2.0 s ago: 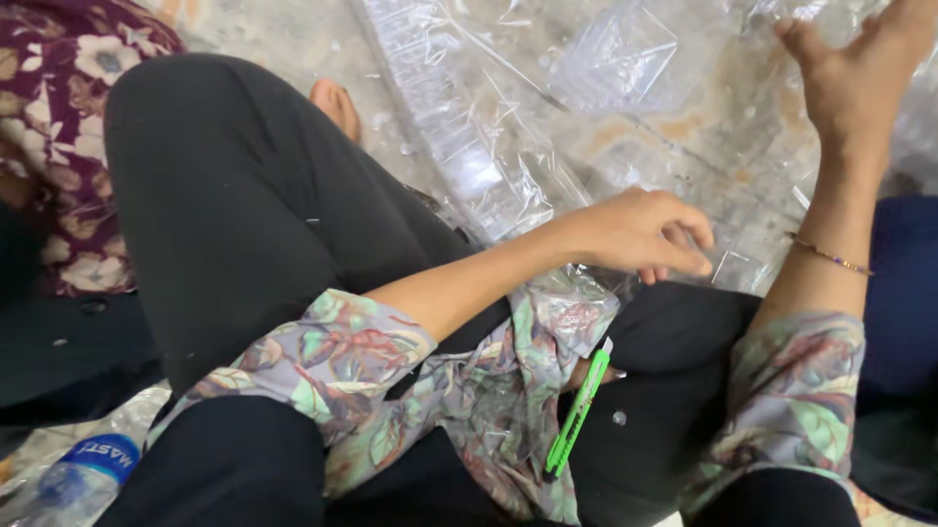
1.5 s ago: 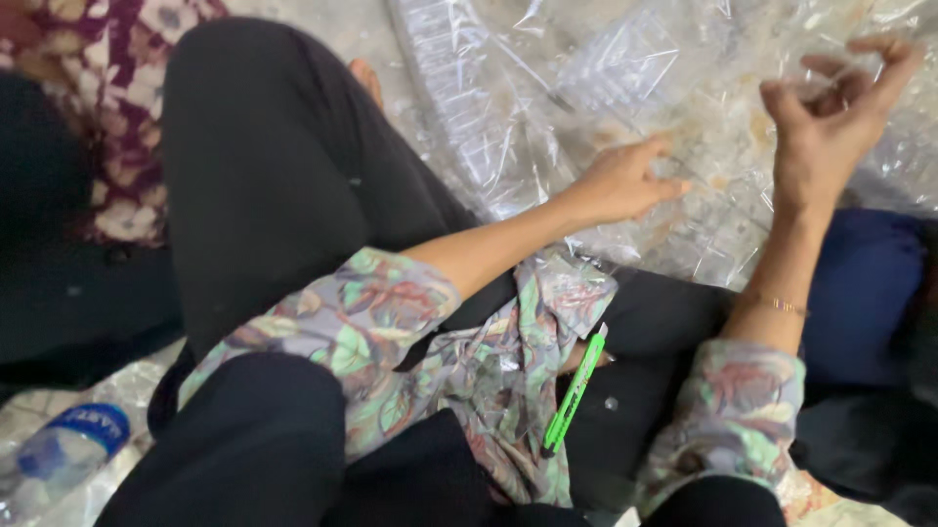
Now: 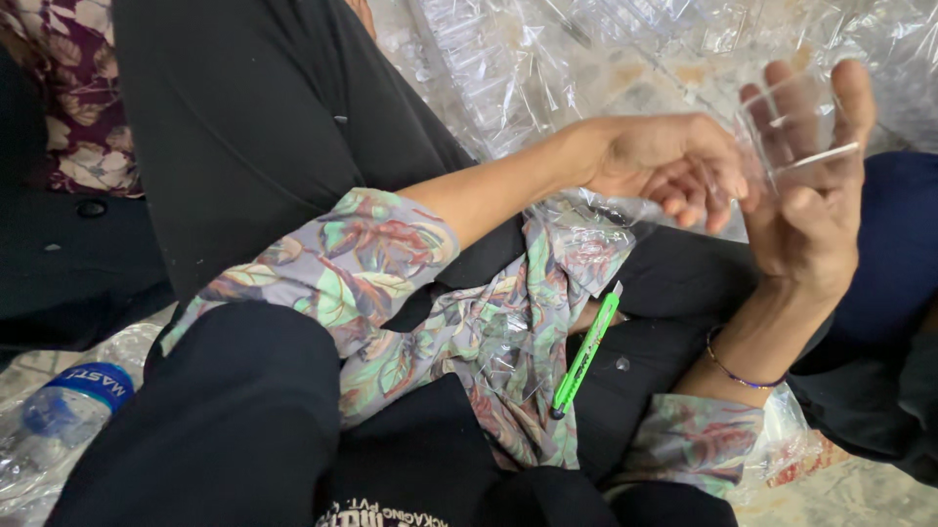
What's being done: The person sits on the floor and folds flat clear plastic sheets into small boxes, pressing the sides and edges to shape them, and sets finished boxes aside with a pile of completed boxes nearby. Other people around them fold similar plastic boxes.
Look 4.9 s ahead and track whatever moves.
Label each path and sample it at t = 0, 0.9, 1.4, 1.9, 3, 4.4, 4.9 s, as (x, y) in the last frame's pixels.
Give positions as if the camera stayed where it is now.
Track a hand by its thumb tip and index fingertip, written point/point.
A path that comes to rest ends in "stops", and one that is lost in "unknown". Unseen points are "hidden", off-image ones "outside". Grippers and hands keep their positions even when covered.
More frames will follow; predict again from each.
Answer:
clear plastic box: (794, 132) (759, 122) (733, 116) (700, 116) (700, 107) (703, 118) (702, 125)
left hand: (730, 180)/(735, 197) (720, 99)/(706, 103) (711, 91)/(692, 105) (700, 59)/(713, 90) (686, 66)/(698, 69) (679, 60)/(674, 71) unknown
right hand: (786, 196)/(828, 89) (787, 94)/(777, 108) (784, 103)/(768, 115) (780, 141)/(763, 97) (874, 124)/(862, 79) (924, 172)/(900, 141) (807, 190)/(803, 180)

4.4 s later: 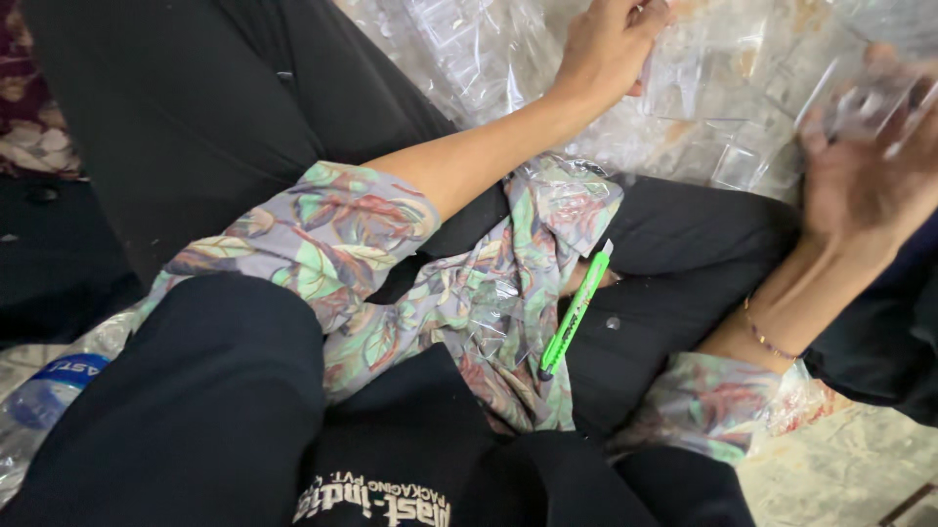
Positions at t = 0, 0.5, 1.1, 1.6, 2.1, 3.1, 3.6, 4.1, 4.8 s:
clear plastic box: (696, 66) (695, 74) (693, 84) (715, 80) (713, 98) (638, 82) (646, 113) (641, 111) (614, 89)
right hand: (935, 103)/(908, 72) (809, 135)/(804, 124) (837, 118)/(824, 125) (750, 130)/(759, 122) (778, 101)/(780, 97) (676, 94)/(668, 89) (801, 86)/(765, 73) (705, 57)/(673, 62) (767, 90)/(716, 109)

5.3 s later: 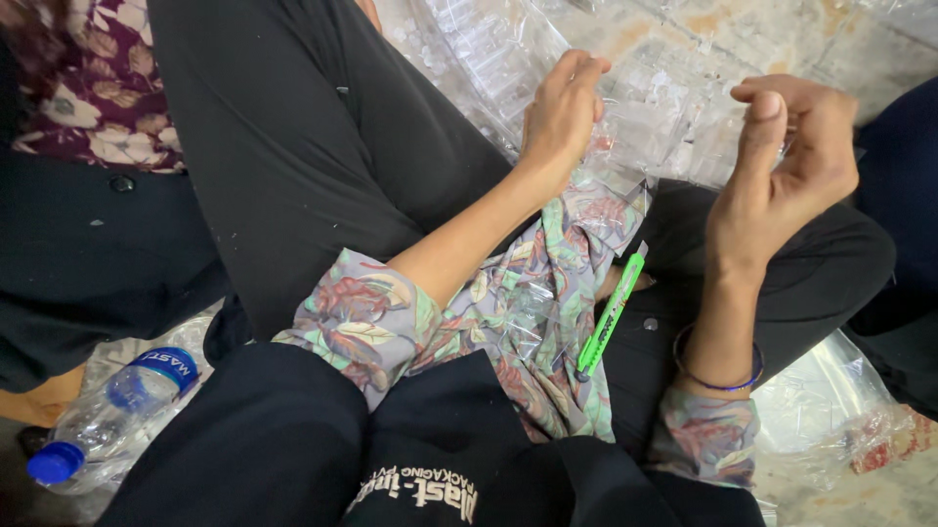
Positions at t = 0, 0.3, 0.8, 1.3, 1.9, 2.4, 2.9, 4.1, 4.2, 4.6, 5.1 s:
clear plastic box: (652, 124) (629, 142) (666, 169) (675, 200) (669, 181) (660, 147) (700, 142) hidden hidden hidden hidden
clear plastic box: hidden hidden (759, 129) (736, 88) (809, 101) (724, 161) (743, 147) hidden hidden hidden hidden
left hand: (594, 65)/(609, 71) (584, 76)/(604, 89) (619, 87)/(634, 113) (644, 112)/(652, 130) (634, 98)/(646, 117) (617, 69)/(628, 92) (651, 72)/(657, 86) (632, 47)/(636, 42) (643, 62)/(647, 56) (661, 59)/(663, 49) outside
right hand: (758, 92)/(739, 101) (694, 120)/(684, 93) (723, 168)/(751, 101) (708, 138)/(751, 49) (824, 111)/(827, 73) (753, 170)/(771, 128) (686, 205)/(814, 116) (699, 120)/outside (724, 75)/outside outside outside

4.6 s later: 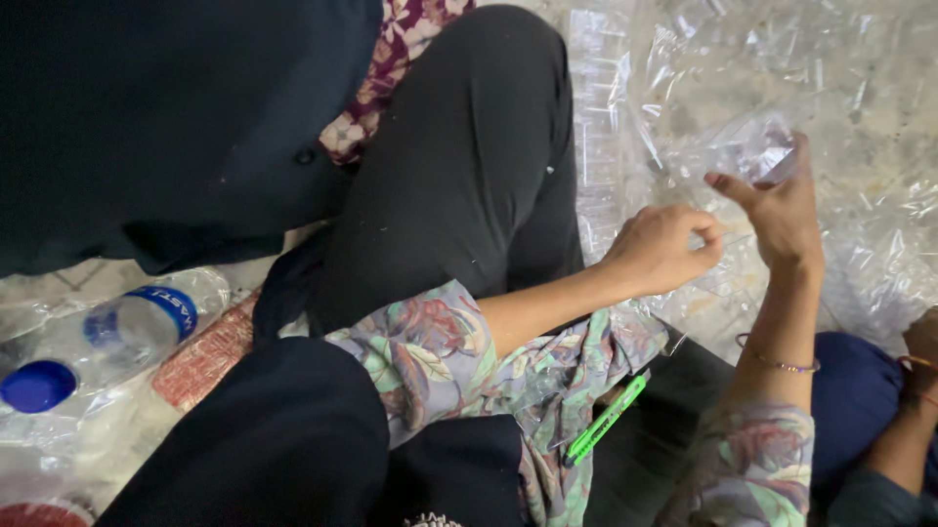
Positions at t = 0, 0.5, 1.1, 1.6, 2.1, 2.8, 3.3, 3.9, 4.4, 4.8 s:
stack of nested clear plastic boxes: (740, 151) (786, 169) (808, 218) (812, 220) (824, 231) (817, 239) (796, 235) (783, 230) (760, 235) (755, 245)
left hand: (711, 251)/(710, 244) (736, 212)/(768, 127) (744, 259)/(825, 165) (730, 254)/(816, 183) (735, 253)/(825, 171) (724, 261)/(819, 192) (746, 270)/(812, 173) (774, 277)/(803, 179) (779, 232)/(793, 180) (727, 150)/(761, 183)
right hand: (714, 180)/(769, 131) (772, 207)/(806, 148) (850, 259)/(854, 190) (862, 262)/(855, 198) (865, 282)/(864, 209) (843, 293)/(847, 224) (758, 276)/(795, 209) (853, 258)/(825, 193) (787, 273)/(770, 220) (780, 282)/(793, 199)

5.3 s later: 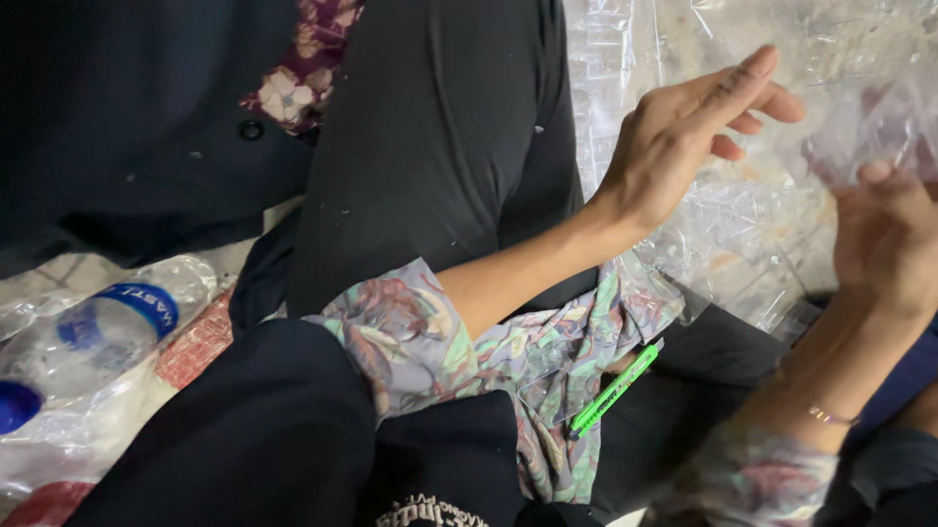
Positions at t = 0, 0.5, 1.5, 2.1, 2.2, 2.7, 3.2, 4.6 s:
stack of nested clear plastic boxes: (872, 135) (796, 87) (771, 93) stops
clear plastic box: hidden hidden (852, 270) (873, 298) (853, 295) (713, 314) (764, 317) (694, 285)
left hand: (752, 68)/(784, 126) (747, 108)/(758, 142) (737, 250)/(731, 242) (758, 267)/(754, 259) (753, 283)/(750, 271) (657, 295)/(668, 299) (690, 302)/(688, 290) (654, 284)/(647, 276)
right hand: (862, 182)/(889, 119) (750, 134)/(809, 69) (812, 281)/(865, 239) (880, 349)/(924, 262) (854, 343)/(904, 255) (734, 335)/(784, 272) (769, 327)/(812, 297) (711, 289)/(751, 282)

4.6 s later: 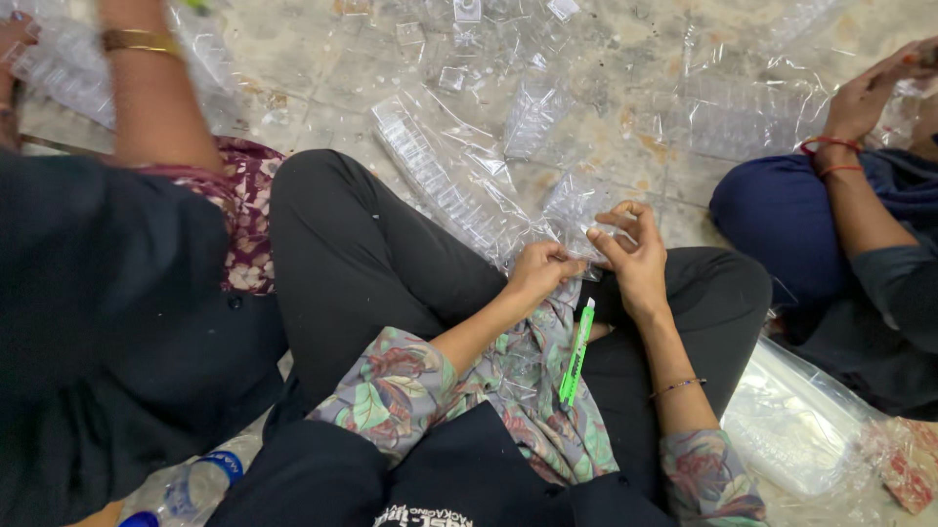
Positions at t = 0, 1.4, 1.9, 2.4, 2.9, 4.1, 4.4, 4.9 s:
clear plastic box: (598, 244) (620, 234) (617, 250) (602, 256) (595, 258) (599, 258) (599, 255) (589, 257)
left hand: (583, 265)/(578, 265) (567, 241)/(595, 253) (571, 270)/(575, 269) (566, 268)/(565, 272) (562, 274)/(560, 277) (546, 270)/(550, 275) (544, 280)/(548, 276) (546, 281)/(552, 280)
right hand: (593, 234)/(615, 214) (667, 255)/(649, 188) (610, 244)/(628, 215) (591, 246)/(614, 230) (583, 251)/(609, 235) (584, 247)/(610, 235) (582, 250)/(608, 236) (574, 247)/(601, 235)

